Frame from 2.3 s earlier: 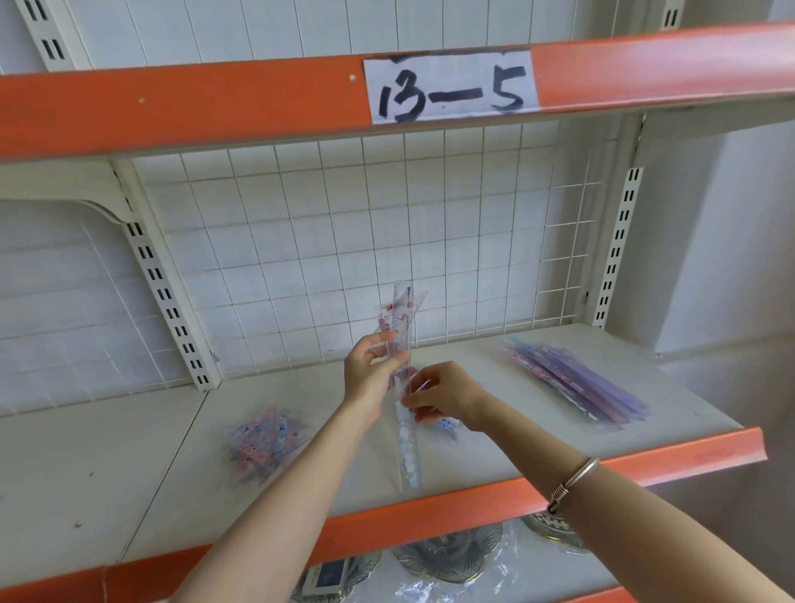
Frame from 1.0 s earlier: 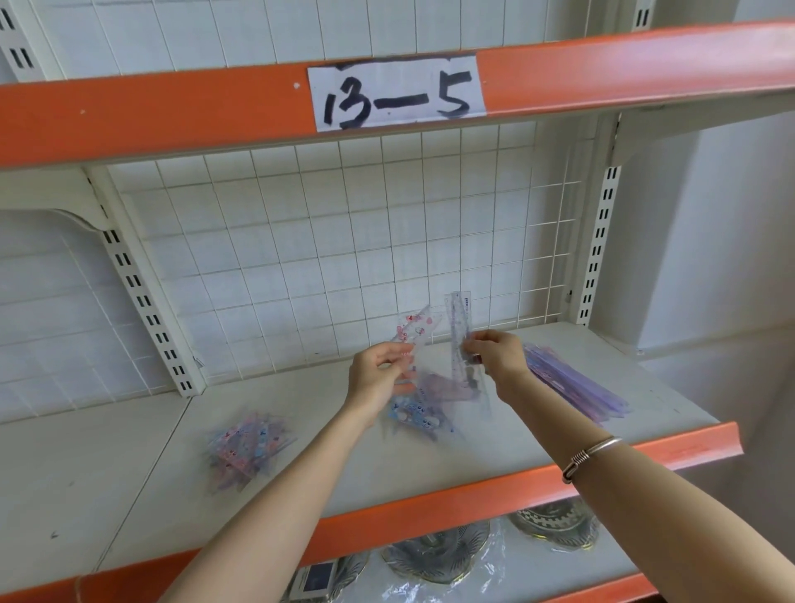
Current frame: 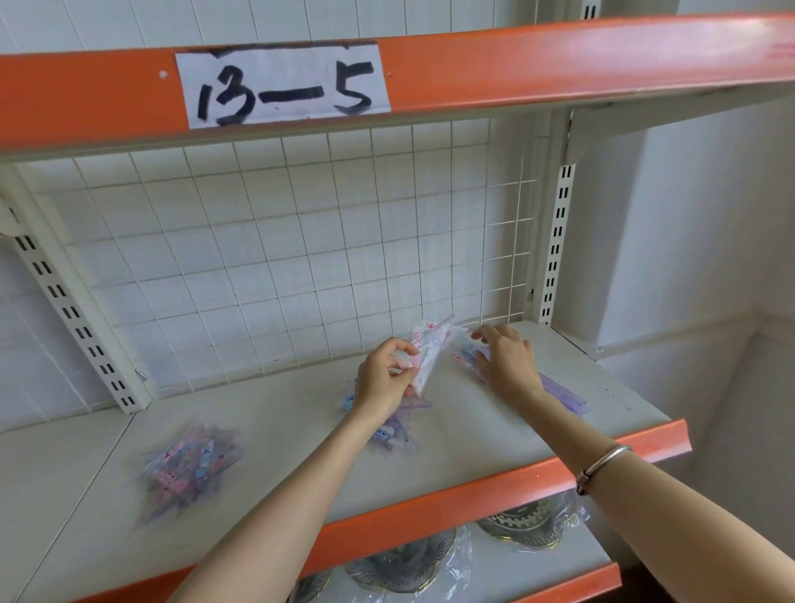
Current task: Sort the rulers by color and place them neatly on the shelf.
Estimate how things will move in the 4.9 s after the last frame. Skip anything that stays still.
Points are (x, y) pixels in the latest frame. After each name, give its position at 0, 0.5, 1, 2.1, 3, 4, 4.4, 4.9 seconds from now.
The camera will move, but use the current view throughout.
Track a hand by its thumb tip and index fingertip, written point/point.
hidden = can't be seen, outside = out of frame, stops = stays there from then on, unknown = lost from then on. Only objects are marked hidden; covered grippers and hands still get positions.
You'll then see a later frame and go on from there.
clear set square with red pattern: (431, 346) (391, 360) (348, 365) hidden hidden hidden hidden hidden
small pink-patterned set square: (420, 348) (384, 357) (328, 370) (299, 376) (171, 451) hidden hidden hidden
left hand: (414, 369)/(418, 357) (378, 387)/(381, 368) (313, 376)/(308, 381) (270, 384)/(274, 384) (80, 468)/(77, 451) outside outside outside
right hand: (481, 349)/(476, 333) (412, 348)/(409, 327) (374, 357)/(375, 360) (342, 370)/(345, 355) (192, 442)/(192, 439) (48, 490)/(52, 473) outside outside

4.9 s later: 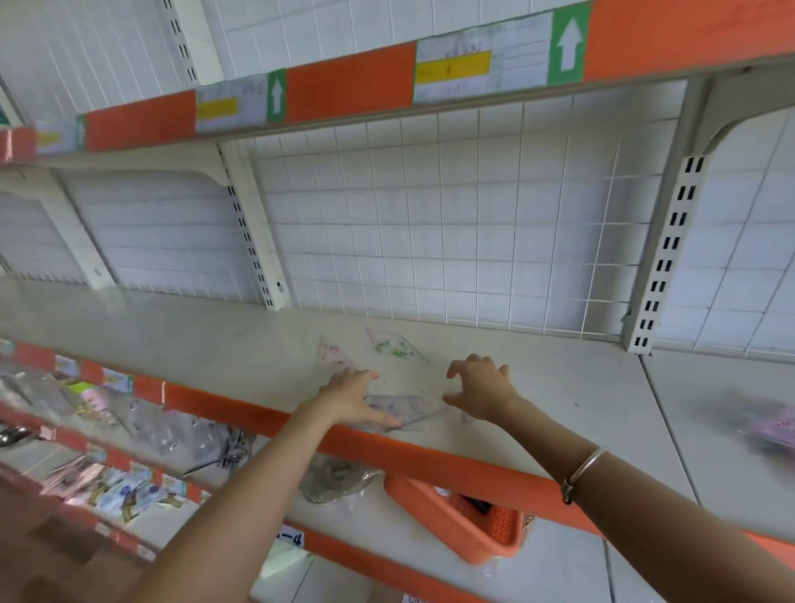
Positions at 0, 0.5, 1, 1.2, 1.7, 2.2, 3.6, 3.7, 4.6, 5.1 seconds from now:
blue-patterned set square: (395, 409) (401, 398) (402, 392) (400, 395) (405, 401) (413, 400) (424, 345) (423, 346) (420, 350) (416, 352)
left hand: (399, 423)/(377, 373) (397, 417)/(396, 377) (404, 395)/(387, 370) (394, 408)/(384, 372) (395, 407)/(394, 383) (397, 404)/(395, 385) (401, 350)/(406, 336) (399, 350)/(406, 337) (379, 344)/(384, 335) (341, 366)/(335, 333)
right hand: (445, 392)/(448, 371) (444, 396)/(448, 373) (469, 403)/(461, 374) (473, 396)/(457, 374) (463, 391)/(471, 369) (470, 391)/(478, 368) (413, 349)/(425, 345) (408, 350)/(428, 342) (402, 353)/(406, 349) (398, 350)/(403, 345)

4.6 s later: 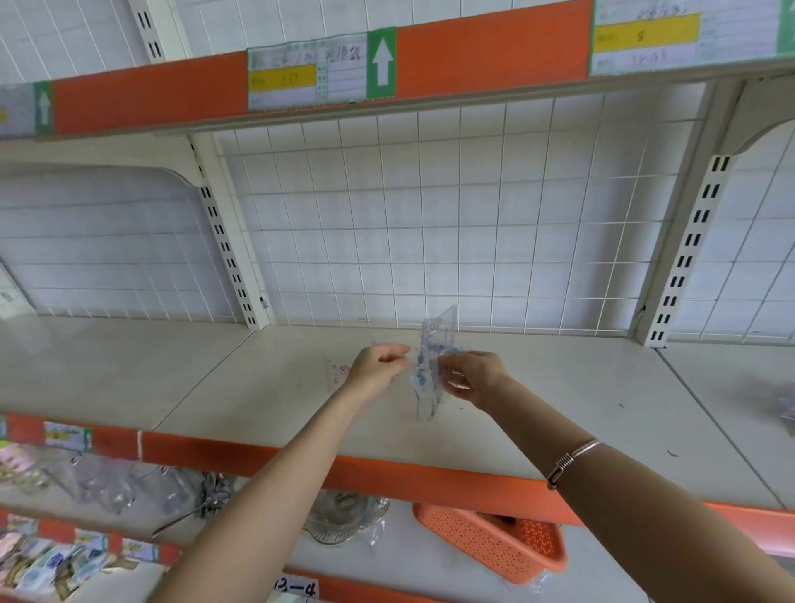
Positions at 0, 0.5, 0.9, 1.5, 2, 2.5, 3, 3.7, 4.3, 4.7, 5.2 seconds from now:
blue-patterned set square: (434, 361) (420, 362) (418, 361) (442, 354) (453, 354) (461, 356) (469, 358) (459, 366) (445, 369) (445, 371) (454, 374)
green-patterned set square: (408, 360) (408, 360) (408, 360) (408, 360) (408, 360) (424, 366) (421, 371) (408, 372) (390, 376) (391, 374) (429, 367)
clear set square with pink flowers: (338, 372) (347, 375) (355, 372) (359, 385) (390, 361) (395, 369) (391, 379) (377, 383) (367, 393) (372, 396) (418, 384)
left hand: (408, 360)/(409, 349) (358, 388)/(342, 351) (355, 392)/(342, 345) (373, 381)/(358, 373) (402, 360)/(399, 335) (415, 369)/(406, 343) (412, 377)/(403, 354) (398, 383)/(392, 360) (389, 393)/(376, 364) (393, 393)/(396, 362) (421, 375)/(428, 358)
right hand: (437, 369)/(443, 364) (427, 365)/(430, 359) (422, 364)/(427, 358) (448, 359)/(453, 348) (459, 357)/(464, 347) (467, 357)/(474, 346) (472, 360)/(479, 349) (463, 369)/(470, 359) (449, 370)/(456, 359) (450, 374)/(457, 361) (458, 377)/(467, 368)

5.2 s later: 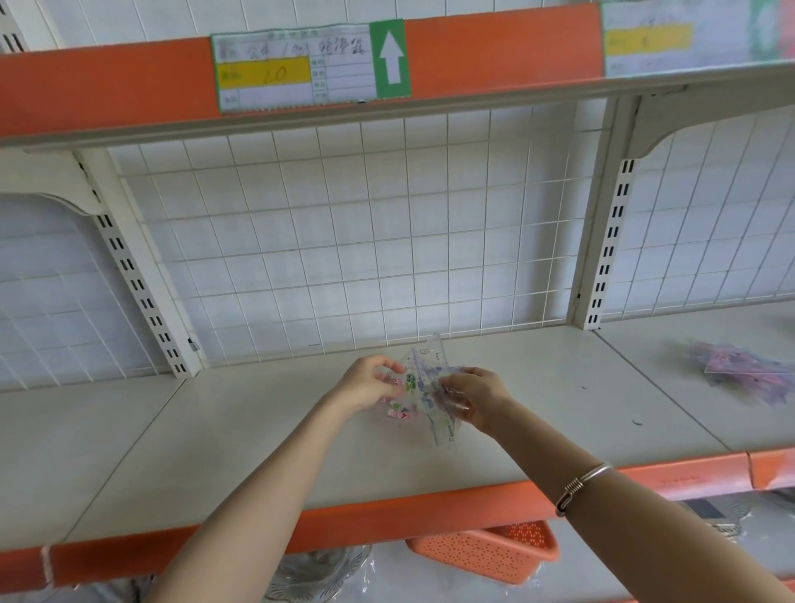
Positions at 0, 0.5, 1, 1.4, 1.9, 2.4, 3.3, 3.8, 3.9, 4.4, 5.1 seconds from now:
blue-patterned set square: (432, 388) (533, 374) (703, 363) outside outside (727, 301) (787, 292) (770, 307) (746, 308) (724, 303) (764, 307)
clear set square with white clouds: hidden hidden hidden hidden outside outside outside outside outside (780, 382) (787, 387)
left hand: (398, 395)/(402, 376) (504, 376)/(510, 334) (705, 381)/(693, 329) outside outside/(782, 307) (734, 314)/(708, 267) outside/(766, 266) (776, 309)/(747, 280) (747, 308)/(722, 278) (726, 303)/(705, 273) (778, 321)/(750, 283)
right hand: (437, 390)/(443, 378) (539, 372)/(541, 366) (709, 365)/(702, 357) outside outside outside outside outside outside (781, 375)/(769, 370) (778, 320)/(790, 323)

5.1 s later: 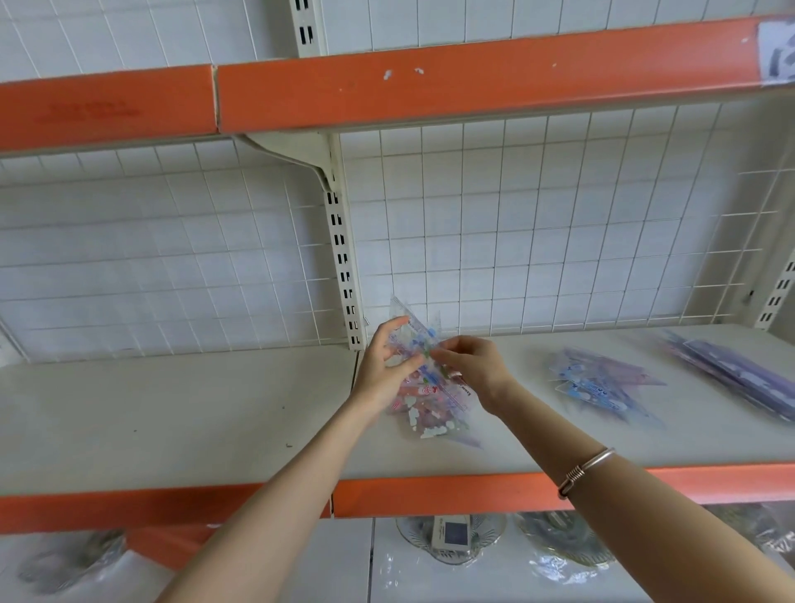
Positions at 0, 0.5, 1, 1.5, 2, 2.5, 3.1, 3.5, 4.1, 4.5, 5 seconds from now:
blue-patterned set square: (417, 341) (422, 338) (422, 341) (484, 341) (615, 334) (657, 332) (651, 334) (647, 335) (639, 344) (591, 337) (544, 332)
green-patterned set square: hidden hidden (434, 362) (493, 359) (631, 352) (675, 344) (670, 346) (663, 345) (657, 364) (605, 363) (540, 362)
clear set square with pink flowers: hidden hidden hidden (485, 378) (625, 371) (670, 367) (666, 368) (665, 370) (648, 381) (600, 379) (530, 377)
short clear straight ruler: hidden hidden (458, 343) (516, 333) (680, 385) (692, 382) (695, 383) (710, 372) hidden hidden hidden
left hand: (424, 355)/(409, 316) (429, 361)/(404, 305) (422, 351)/(399, 304) (485, 353)/(471, 307) (624, 346)/(603, 299) (667, 340)/(642, 293) (662, 342)/(637, 295) (658, 345)/(632, 298) (646, 356)/(624, 309) (602, 357)/(558, 296) (540, 358)/(499, 299)
right hand: (432, 354)/(438, 358) (429, 373)/(441, 339) (455, 352)/(459, 333) (521, 352)/(529, 334) (712, 361)/(707, 355) (686, 393)/(691, 379) (707, 395)/(695, 380) (733, 389)/(717, 383) (710, 343)/(700, 344) (602, 345)/(617, 318) (567, 344)/(556, 335)

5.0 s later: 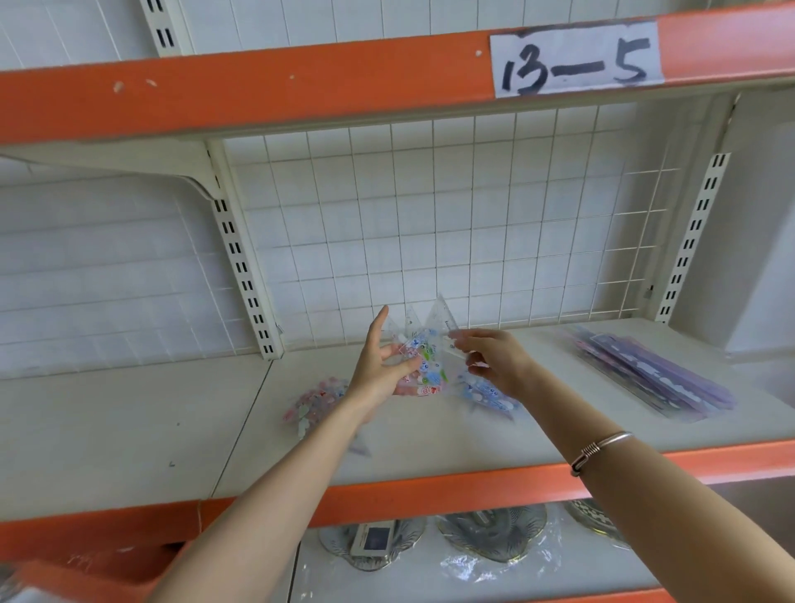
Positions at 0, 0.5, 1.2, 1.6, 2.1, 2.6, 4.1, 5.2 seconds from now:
blue-patterned set square: (437, 336) (449, 342) (374, 385) (310, 428) (319, 432) stops
green-patterned set square: (426, 367) (412, 362) (311, 325) (303, 336) (327, 346) (384, 357) (476, 338) hidden
clear set square with pink flowers: (416, 382) (406, 384) (325, 350) (310, 362) (329, 370) (381, 373) (436, 357) (457, 350)
left hand: (425, 362)/(388, 305) (408, 376)/(378, 311) (317, 333)/(278, 303) (304, 341)/(273, 311) (328, 350)/(307, 322) (382, 354)/(367, 324) (426, 345)/(425, 328) (446, 340)/(448, 328)
right hand: (456, 347)/(448, 338) (460, 342)/(461, 342) (387, 379)/(382, 369) (328, 420)/(326, 411) (379, 370)/(362, 371) (390, 357)/(393, 356) (493, 354)/(494, 343) (476, 354)/(470, 347)

